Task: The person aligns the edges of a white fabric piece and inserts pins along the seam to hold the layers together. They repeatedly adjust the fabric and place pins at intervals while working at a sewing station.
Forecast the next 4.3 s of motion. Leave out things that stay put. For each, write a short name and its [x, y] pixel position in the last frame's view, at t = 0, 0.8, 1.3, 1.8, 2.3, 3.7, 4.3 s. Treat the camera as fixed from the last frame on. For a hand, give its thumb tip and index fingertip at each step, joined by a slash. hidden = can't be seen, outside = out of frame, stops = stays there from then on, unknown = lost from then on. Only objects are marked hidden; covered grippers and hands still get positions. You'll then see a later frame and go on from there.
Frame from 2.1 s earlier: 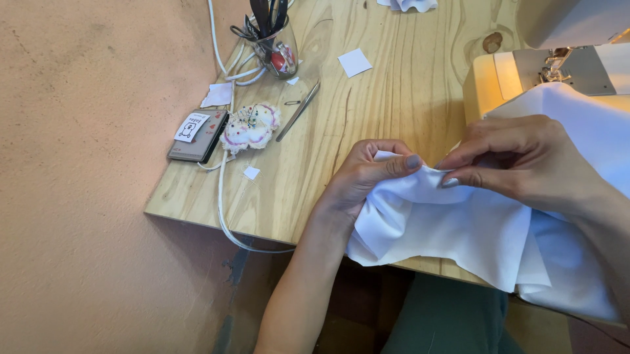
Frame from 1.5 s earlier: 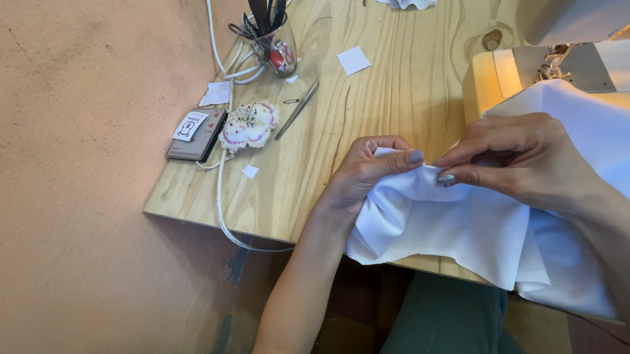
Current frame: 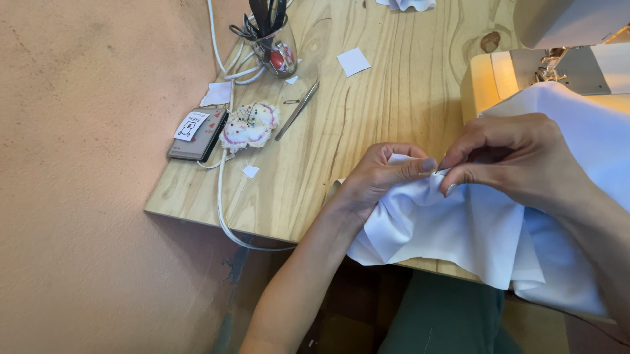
white fabric piece: [482, 216] [483, 210] [475, 208] [463, 203] [463, 197] [454, 199] [450, 197]
left hand: [433, 164]/[425, 173] [407, 145]/[416, 154] [396, 151]/[393, 148] [366, 148]/[360, 150] [373, 118]/[354, 101] [345, 116]/[337, 106] [346, 118]/[333, 102]
right hand: [441, 190]/[450, 175] [453, 163]/[446, 154] [437, 162]/[425, 114] [445, 134]/[425, 130] [432, 101]/[434, 92] [426, 108]/[446, 90] [431, 101]/[452, 84]

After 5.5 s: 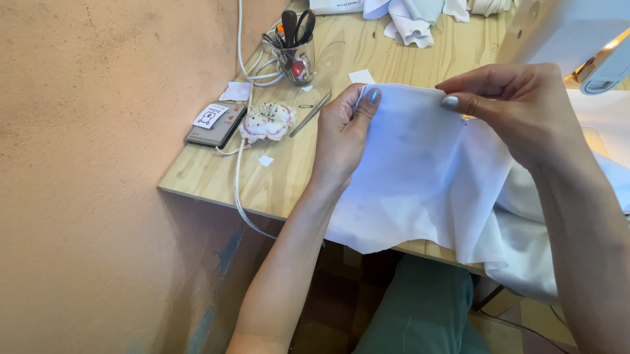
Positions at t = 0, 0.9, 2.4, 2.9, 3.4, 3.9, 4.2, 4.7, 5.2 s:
white fabric piece: [463, 182] [452, 183] [445, 184] [450, 184] [451, 185] [449, 185] stops
left hand: [375, 88]/[362, 120] [393, 107]/[388, 100] [374, 118]/[360, 112] [366, 110]/[362, 105] [369, 111]/[360, 110] [368, 113]/[360, 111] [368, 111]/[361, 87] [389, 121]/[374, 94] [394, 121]/[380, 93]
right hand: [449, 95]/[444, 86] [420, 109]/[424, 95] [430, 105]/[435, 89] [431, 105]/[437, 91] [432, 105]/[440, 90] [424, 112]/[430, 98] [421, 113]/[424, 101] [417, 112]/[423, 101] [415, 108]/[421, 97]

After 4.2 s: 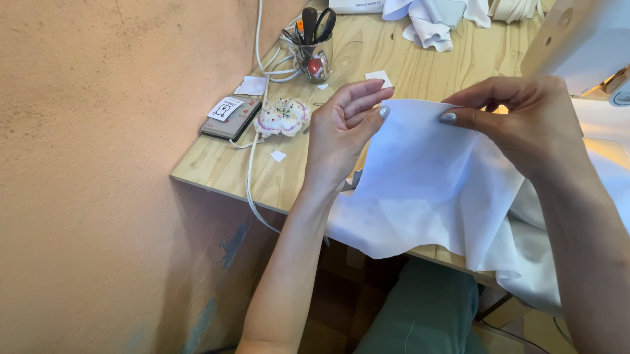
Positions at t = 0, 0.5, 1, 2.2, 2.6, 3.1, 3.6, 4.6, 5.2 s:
left hand: [389, 110]/[382, 86] [409, 122]/[394, 94] [414, 122]/[401, 93] [403, 118]/[391, 114] [401, 121]/[393, 113] [401, 121]/[393, 113] [394, 115]/[386, 108] [357, 101]/[362, 92] [365, 102]/[366, 88]
right hand: [442, 116]/[446, 104] [438, 114]/[445, 103] [436, 110]/[442, 99] [411, 107]/[415, 92] [403, 107]/[397, 107] [397, 105]/[394, 104] [443, 79]/[434, 75] [430, 115]/[438, 115] [429, 102]/[430, 104]

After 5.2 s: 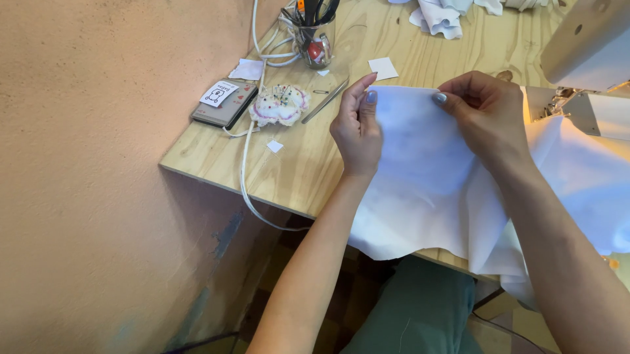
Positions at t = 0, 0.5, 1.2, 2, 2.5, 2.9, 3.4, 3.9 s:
white fabric piece: [463, 187] [458, 185] [461, 184] [457, 184] [459, 184] [457, 178] [454, 179] [448, 177]
left hand: [369, 93]/[371, 77] [389, 89]/[385, 102] [386, 90]/[382, 89] [386, 90]/[384, 86] [383, 88]/[383, 80] [394, 70]/[395, 62] [393, 77]/[392, 85] [380, 68]/[391, 83]
right hand: [438, 95]/[439, 97] [438, 93]/[435, 92] [437, 94]/[439, 82] [444, 95]/[439, 82] [444, 94]/[441, 80] [440, 86]/[443, 75] stops

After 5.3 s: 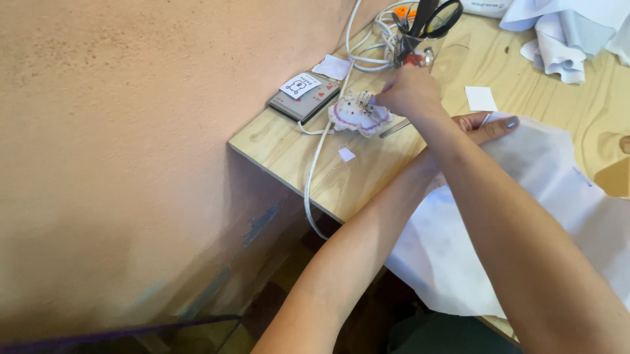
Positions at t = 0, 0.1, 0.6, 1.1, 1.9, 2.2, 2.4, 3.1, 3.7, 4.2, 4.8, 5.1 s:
white fabric piece: [551, 206] [558, 209] [594, 241] [568, 259] [560, 254] [563, 254] [561, 253] [555, 253] stops
straight sewing pin: [372, 101] [371, 102] hidden hidden [546, 131] [547, 131] [548, 129] [547, 125] [547, 127] [533, 136] stops
left hand: [503, 124]/[501, 134] [513, 120]/[511, 130] [510, 121]/[509, 132] [517, 119]/[516, 127] [523, 122]/[515, 125] [528, 125]/[521, 124] [528, 128]/[521, 122] [523, 126]/[510, 108] [524, 126]/[509, 107] [527, 126]/[512, 106] stops
right hand: [372, 97]/[379, 97] [372, 101]/[380, 102] [406, 85]/[402, 77] outside [563, 136]/[563, 138] [563, 134]/[567, 137] [563, 132]/[566, 137] [562, 131]/[566, 135] [562, 131]/[564, 134] [526, 142]/[541, 141] [526, 146]/[559, 139] [521, 148]/[552, 132]

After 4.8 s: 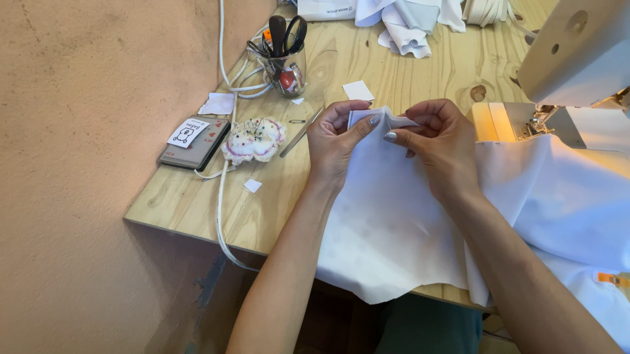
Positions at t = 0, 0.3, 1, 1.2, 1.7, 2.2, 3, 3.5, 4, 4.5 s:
straight sewing pin: [387, 123] [388, 124] [387, 125] [387, 125] [388, 126] [392, 125] [393, 120] [396, 117] [393, 118] [401, 114]
left hand: [381, 116]/[366, 103] [382, 118]/[368, 103] [381, 119]/[369, 105] [381, 119]/[368, 105] [380, 120]/[367, 104] [385, 124]/[373, 108] [373, 116]/[365, 103] [370, 113]/[365, 105] [379, 119]/[370, 106] [357, 108]/[357, 100]
right hand: [387, 133]/[409, 118] [385, 135]/[403, 115] [385, 134]/[393, 118] [383, 134]/[392, 117] [382, 132]/[390, 118] [387, 127]/[393, 120] [399, 120]/[400, 119] [402, 119]/[403, 118] [400, 121]/[401, 117] [407, 116]/[410, 113]

